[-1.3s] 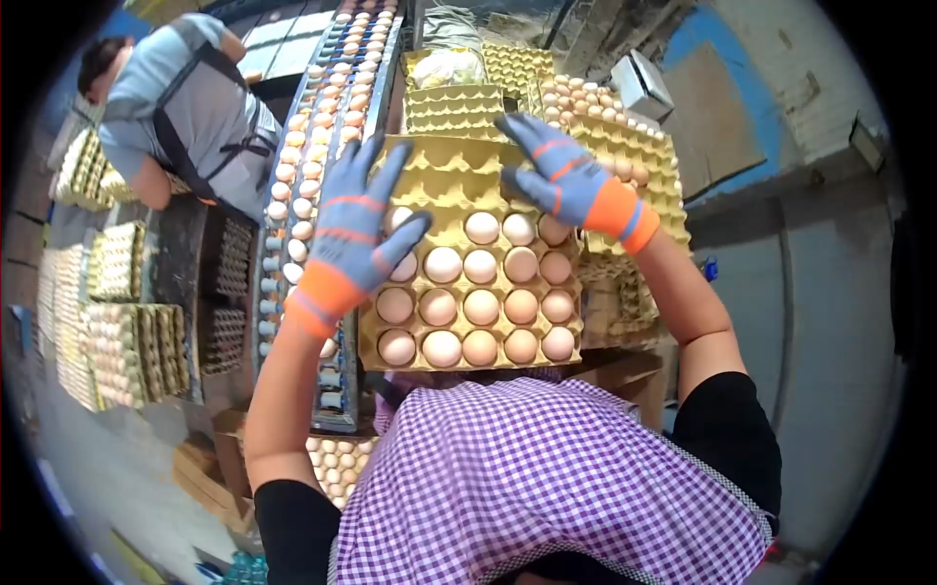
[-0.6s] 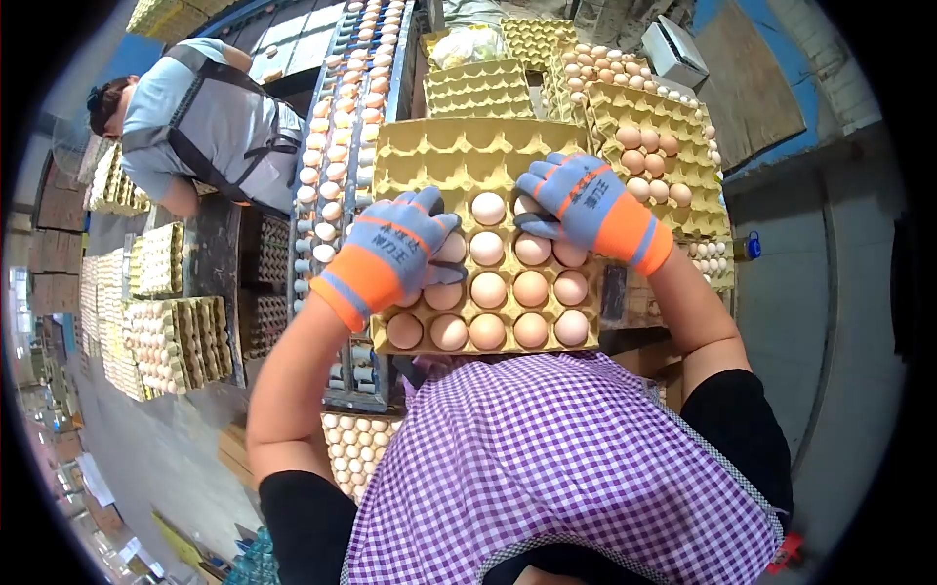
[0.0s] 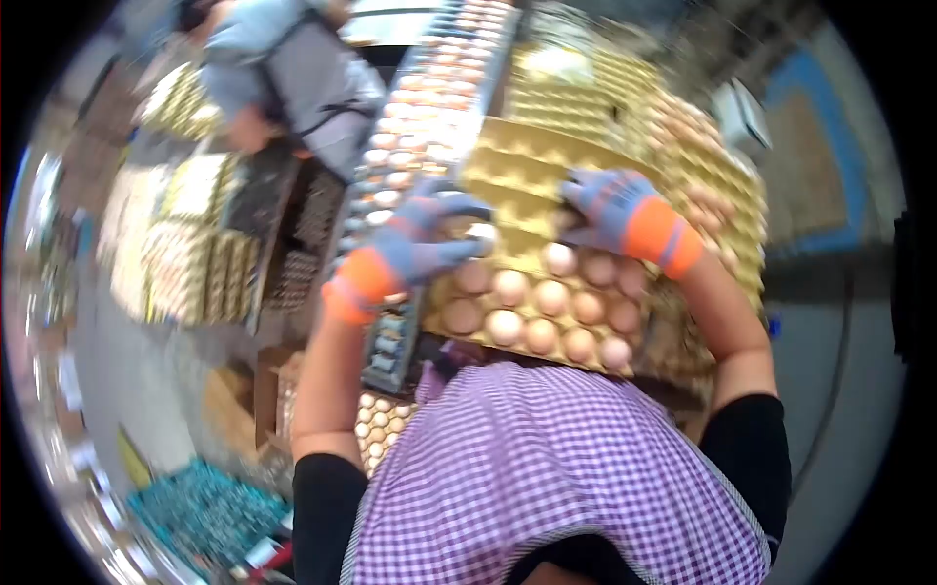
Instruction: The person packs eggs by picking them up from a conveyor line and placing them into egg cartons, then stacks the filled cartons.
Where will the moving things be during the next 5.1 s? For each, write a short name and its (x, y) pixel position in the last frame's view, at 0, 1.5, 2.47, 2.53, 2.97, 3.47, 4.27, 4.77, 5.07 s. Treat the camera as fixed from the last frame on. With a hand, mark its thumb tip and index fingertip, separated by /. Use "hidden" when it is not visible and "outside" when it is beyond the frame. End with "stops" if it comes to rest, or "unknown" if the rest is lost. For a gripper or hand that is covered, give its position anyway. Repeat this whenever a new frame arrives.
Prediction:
brown egg: (482, 235) (377, 311) hidden hidden hidden hidden hidden hidden hidden
brown egg: (565, 219) (345, 255) hidden hidden hidden hidden hidden hidden hidden
brown egg: (635, 238) (635, 238) (635, 238) (635, 238) (635, 236) (705, 227) hidden hidden hidden
brown egg: (509, 288) hidden hidden hidden hidden (572, 200) (402, 277) (357, 300) (359, 295)
brown egg: (589, 309) (589, 309) (589, 309) (589, 309) (589, 309) (589, 309) (589, 297) (359, 259) (370, 269)
left hand: (481, 245)/(485, 212) (366, 322)/(367, 313) (337, 292)/(314, 277) (336, 284)/(317, 269) (559, 270)/(590, 221) (583, 200)/(583, 186) (543, 287)/(550, 273) (363, 308)/(347, 299) (372, 301)/(351, 287)
right hand: (575, 235)/(569, 197) (377, 236)/(349, 212) (327, 186)/(310, 164) (351, 159)/(333, 134) (641, 252)/(640, 207) (715, 213)/(685, 208) (608, 316)/(608, 290) (363, 267)/(355, 238) (372, 273)/(369, 252)

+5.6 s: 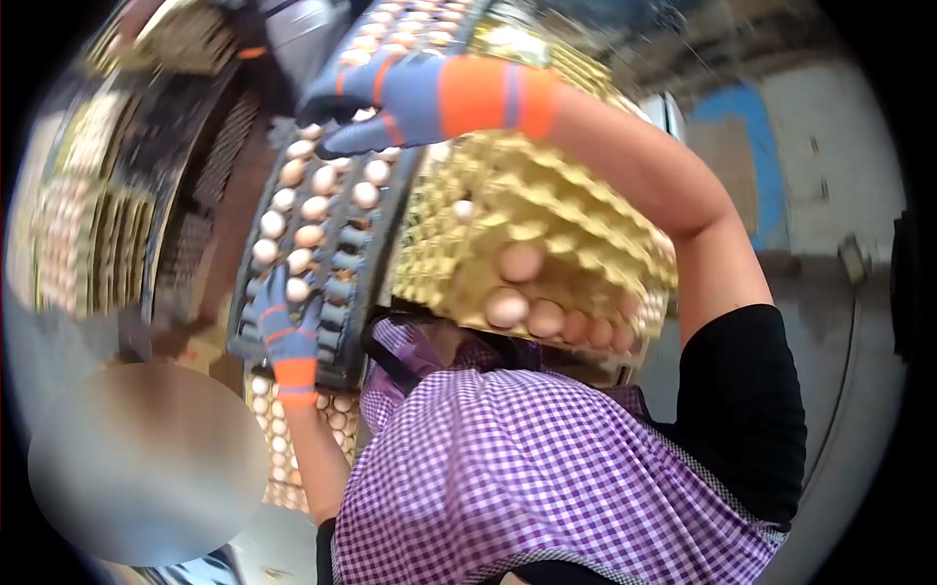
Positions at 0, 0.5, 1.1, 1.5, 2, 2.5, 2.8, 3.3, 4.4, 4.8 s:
yellow pulp egg tray: (556, 249) (556, 249) (556, 249) (556, 249) (556, 249) (556, 249) (556, 249) (556, 249) (555, 216) (596, 210)
brown egg: (507, 307) (507, 307) (511, 302) (565, 279) hidden hidden hidden hidden hidden hidden
brown egg: (575, 326) (575, 324) (575, 321) (696, 295) (664, 286) hidden hidden hidden hidden hidden
brown egg: (600, 332) (600, 332) (600, 332) (600, 332) (623, 332) (348, 277) hidden hidden hidden hidden
left hand: (318, 298)/(284, 265) (537, 279)/(569, 225) (518, 320)/(541, 272) (584, 336)/(611, 308) (611, 355)/(616, 317) (356, 299)/(333, 275) (348, 319)/(316, 279) (385, 303)/(356, 274) (325, 266)/(310, 244) (363, 227)/(339, 203)
right hand: (341, 154)/(327, 114) (580, 340)/(586, 296) (596, 338)/(608, 316) (703, 318)/(694, 283) (673, 303)/(676, 269) (360, 248)/(351, 227) (365, 219)/(359, 182) (577, 126)/(545, 48) (587, 328)/(593, 231) (639, 288)/(636, 214)

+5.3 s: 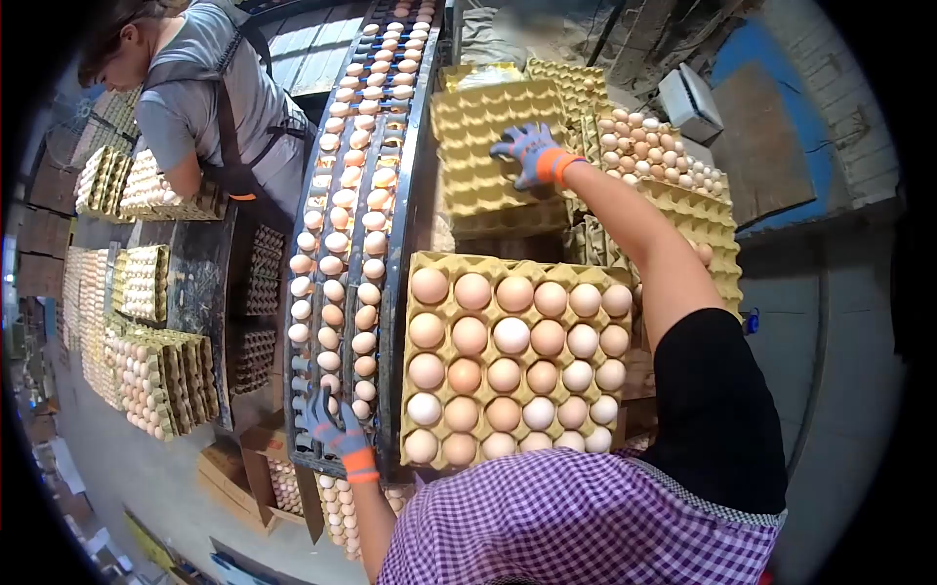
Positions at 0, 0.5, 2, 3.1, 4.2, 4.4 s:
yellow pulp egg tray: (501, 146) (504, 177) (499, 157) stops
brown egg: (429, 285) (429, 285) (422, 283) (689, 224) (668, 223) (668, 223)
brown egg: (514, 294) (514, 294) (514, 294) (514, 294) (476, 280) hidden
brown egg: (550, 298) (550, 298) (550, 298) (550, 298) (615, 261) hidden
left hand: (343, 402)/(323, 390) (360, 348)/(334, 313) (366, 320)/(370, 289) (452, 416)/(423, 359) (485, 276)/(497, 257) (518, 346)/(510, 313)
right hand: (522, 186)/(495, 153) (496, 164)/(493, 138) (424, 300)/(411, 267) (681, 233)/(690, 214) (631, 271)/(607, 239) (597, 301)/(598, 278)

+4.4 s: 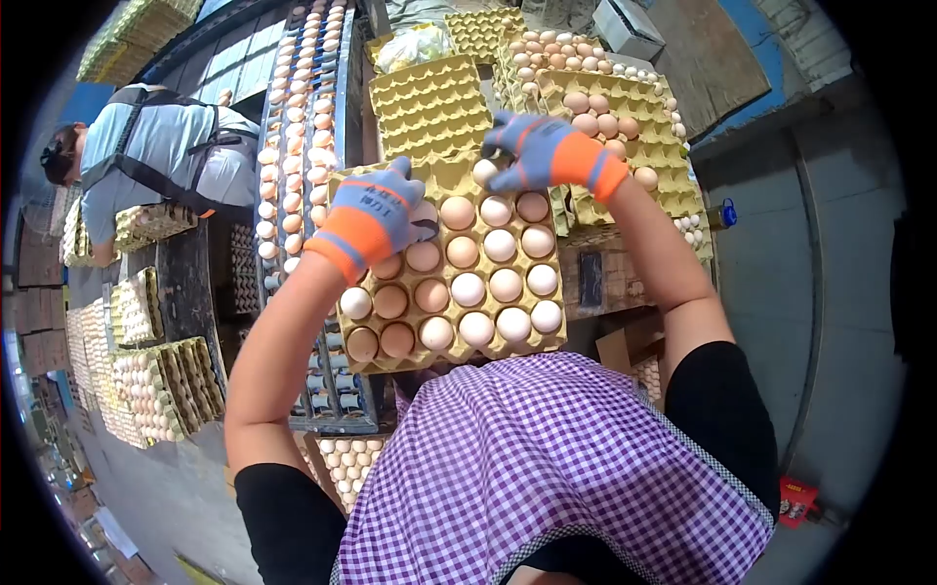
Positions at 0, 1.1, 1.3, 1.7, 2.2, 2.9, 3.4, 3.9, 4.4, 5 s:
brown egg: (382, 224) (382, 224) (382, 224) (382, 224) (382, 224) (375, 196) (407, 225) (450, 262) (654, 291) hidden
brown egg: (387, 265) (387, 265) (387, 265) (387, 265) (387, 265) (387, 265) (381, 263) (402, 230) (659, 264) hidden
pale egg: (349, 265) (349, 265) (349, 265) (349, 265) (349, 265) (349, 265) (350, 263) (295, 295) (359, 304) (345, 307)
left hand: (423, 221)/(410, 195) (286, 299)/(267, 267) (275, 340)/(260, 340) (286, 346)/(258, 341) (282, 354)/(261, 338) (348, 222)/(335, 190) (347, 277)/(341, 240) (308, 320)/(307, 274) (349, 327)/(351, 280) (340, 331)/(338, 286)
right hand: (489, 163)/(490, 146) (351, 180)/(332, 149) (252, 312)/(241, 290) (253, 279)/(254, 254) (229, 228)/(221, 197) (372, 196)/(366, 179) (390, 281)/(394, 248) (401, 234)/(380, 219) (672, 262)/(654, 257) (675, 251)/(674, 247)

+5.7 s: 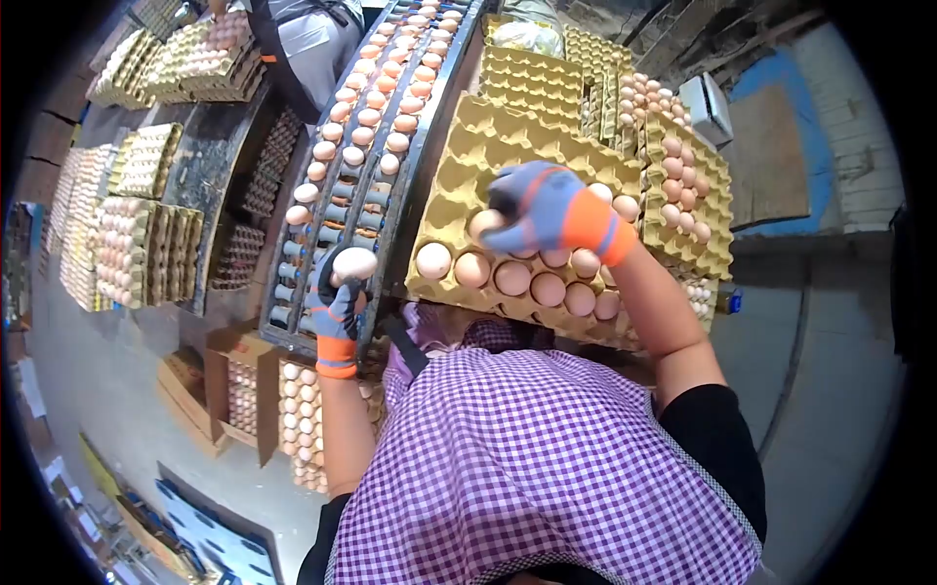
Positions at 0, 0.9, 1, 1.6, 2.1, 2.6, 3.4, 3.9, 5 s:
pale egg: (353, 265) (331, 279) (313, 270) (319, 252) hidden hidden hidden hidden hidden
brown egg: (471, 269) (471, 269) (471, 269) (471, 269) (471, 269) (471, 269) (471, 269) (467, 268) (357, 263)
left hand: (354, 276)/(346, 249) (335, 288)/(314, 279) (321, 278)/(299, 272) (326, 276)/(294, 262) (309, 238)/(285, 219) (560, 230)/(571, 188) (517, 253)/(526, 218) (481, 277)/(491, 242) (361, 291)/(331, 268)
right hand: (508, 224)/(511, 207) (386, 163)/(358, 135) (335, 196)/(319, 173) (330, 196)/(330, 172) (612, 56)/(591, 26) (598, 194)/(607, 163) (602, 237)/(609, 215) (598, 250)/(590, 218) (361, 247)/(362, 219)

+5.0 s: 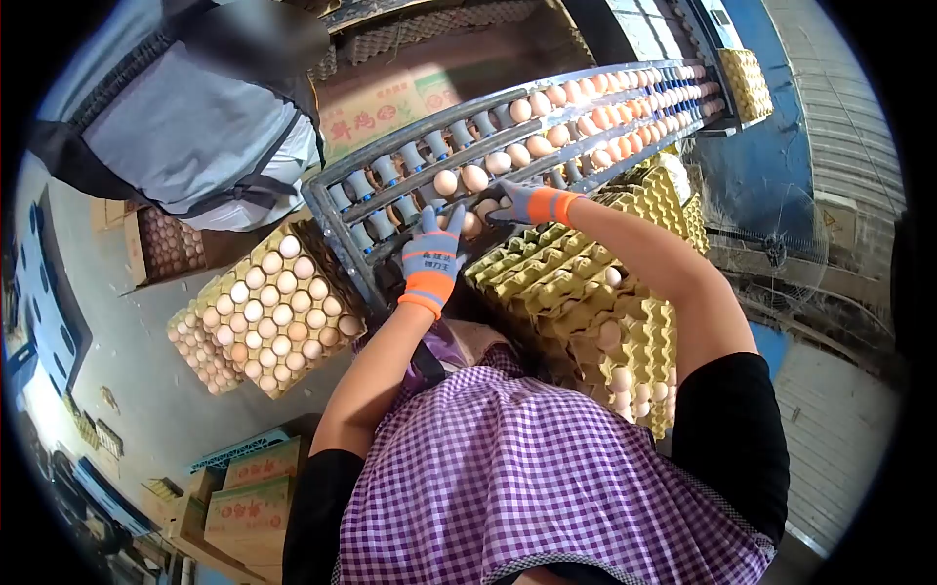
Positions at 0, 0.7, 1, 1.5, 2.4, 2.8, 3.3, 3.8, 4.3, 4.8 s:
pale egg: (613, 335) (613, 335) (613, 335) (613, 335) (647, 376) (661, 394) hidden hidden hidden hidden
pale egg: (604, 377) (604, 377) (604, 377) (604, 377) (604, 377) (652, 355) hidden hidden hidden hidden
brown egg: hidden (673, 376) (673, 376) (673, 376) (671, 376) (680, 394) hidden hidden hidden hidden
brown egg: hidden hidden hidden hidden (668, 396) (680, 419) hidden hidden hidden hidden
left hand: (461, 257)/(458, 211) (629, 315)/(655, 295) (531, 282)/(537, 272) (533, 255)/(539, 244) (643, 409)/(658, 391) (661, 402)/(679, 374) (639, 398)/(649, 390) (555, 246)/(552, 219) (458, 157)/(436, 132) (514, 198)/(517, 157)
right hand: (489, 218)/(498, 190) (706, 399)/(723, 383) (657, 412)/(675, 397) (645, 393)/(666, 373) (688, 389)/(688, 378) (697, 405)/(694, 381) (669, 405)/(679, 390) (708, 337)/(724, 303) (484, 125)/(491, 104) (703, 202)/(700, 165)

